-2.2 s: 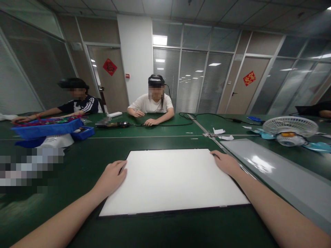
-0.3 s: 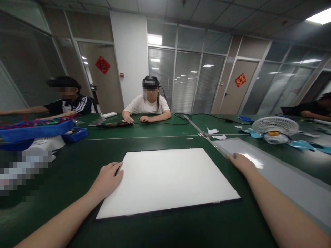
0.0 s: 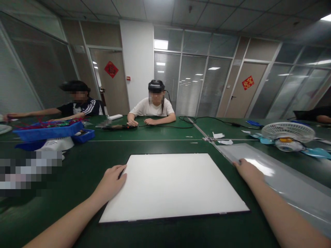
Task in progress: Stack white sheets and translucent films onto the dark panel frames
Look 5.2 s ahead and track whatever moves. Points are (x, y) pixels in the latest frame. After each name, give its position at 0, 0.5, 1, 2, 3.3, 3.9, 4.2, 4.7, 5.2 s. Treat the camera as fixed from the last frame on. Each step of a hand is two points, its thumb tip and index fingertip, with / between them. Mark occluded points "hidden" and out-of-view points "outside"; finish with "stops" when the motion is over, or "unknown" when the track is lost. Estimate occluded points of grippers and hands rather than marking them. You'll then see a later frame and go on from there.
translucent film sheet: (272, 175) (270, 175) (209, 177) (176, 167) (174, 163) (175, 162) (179, 163) stops
right hand: (234, 162)/(239, 165) (235, 160)/(233, 151) (186, 179)/(183, 163) (194, 176)/(193, 167) (189, 178)/(189, 163) (203, 169)/(193, 160) (208, 170)/(200, 162) (215, 168)/(206, 161) (216, 169)/(206, 161)

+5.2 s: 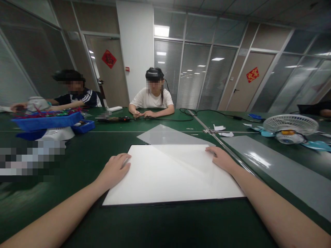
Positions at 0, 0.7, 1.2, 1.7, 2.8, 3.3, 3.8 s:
translucent film sheet: (181, 152) (182, 152) (179, 152) (194, 163) (174, 168) stops
left hand: (129, 163)/(130, 158) (129, 163)/(131, 158) (128, 163)/(130, 158) (127, 163)/(130, 158) (123, 169)/(130, 155) (127, 167)/(130, 157) (127, 163)/(130, 158)
right hand: (216, 159)/(206, 151) (216, 159)/(205, 150) (210, 147)/(205, 146) (220, 156)/(217, 157) (222, 162)/(221, 157) (222, 164)/(221, 159) (224, 166)/(219, 164)

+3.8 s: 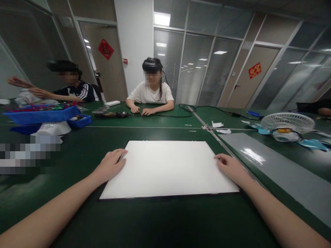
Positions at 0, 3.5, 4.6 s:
translucent film sheet: (270, 164) (270, 164) (254, 182)
left hand: (124, 159)/(127, 153) (162, 203)/(173, 185) (162, 198)/(173, 184)

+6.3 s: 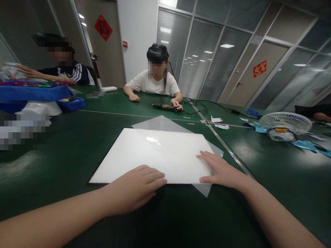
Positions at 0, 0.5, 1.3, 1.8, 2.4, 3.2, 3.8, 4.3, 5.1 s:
translucent film sheet: (178, 143) (175, 142) (176, 139) (180, 141) (199, 136) (186, 144) (171, 151) (170, 151) (168, 155)
right hand: (201, 182)/(199, 158) (198, 179)/(194, 158) (212, 167)/(198, 154) (219, 161)/(206, 151) (226, 149)/(225, 146) (217, 146)/(215, 145) (209, 150)/(210, 144) (215, 144)/(212, 144) (215, 147)/(212, 145)

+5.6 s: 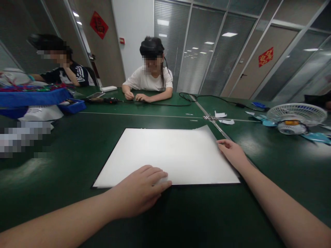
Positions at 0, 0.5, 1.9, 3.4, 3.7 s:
left hand: (157, 194)/(173, 185) (155, 192)/(171, 184) (156, 191)/(173, 185) (128, 131)/(132, 129) (129, 132)/(132, 130)
right hand: (219, 145)/(217, 144) (220, 146)/(219, 149) (218, 148)/(216, 147) (207, 136)/(206, 131) (207, 136)/(206, 133)

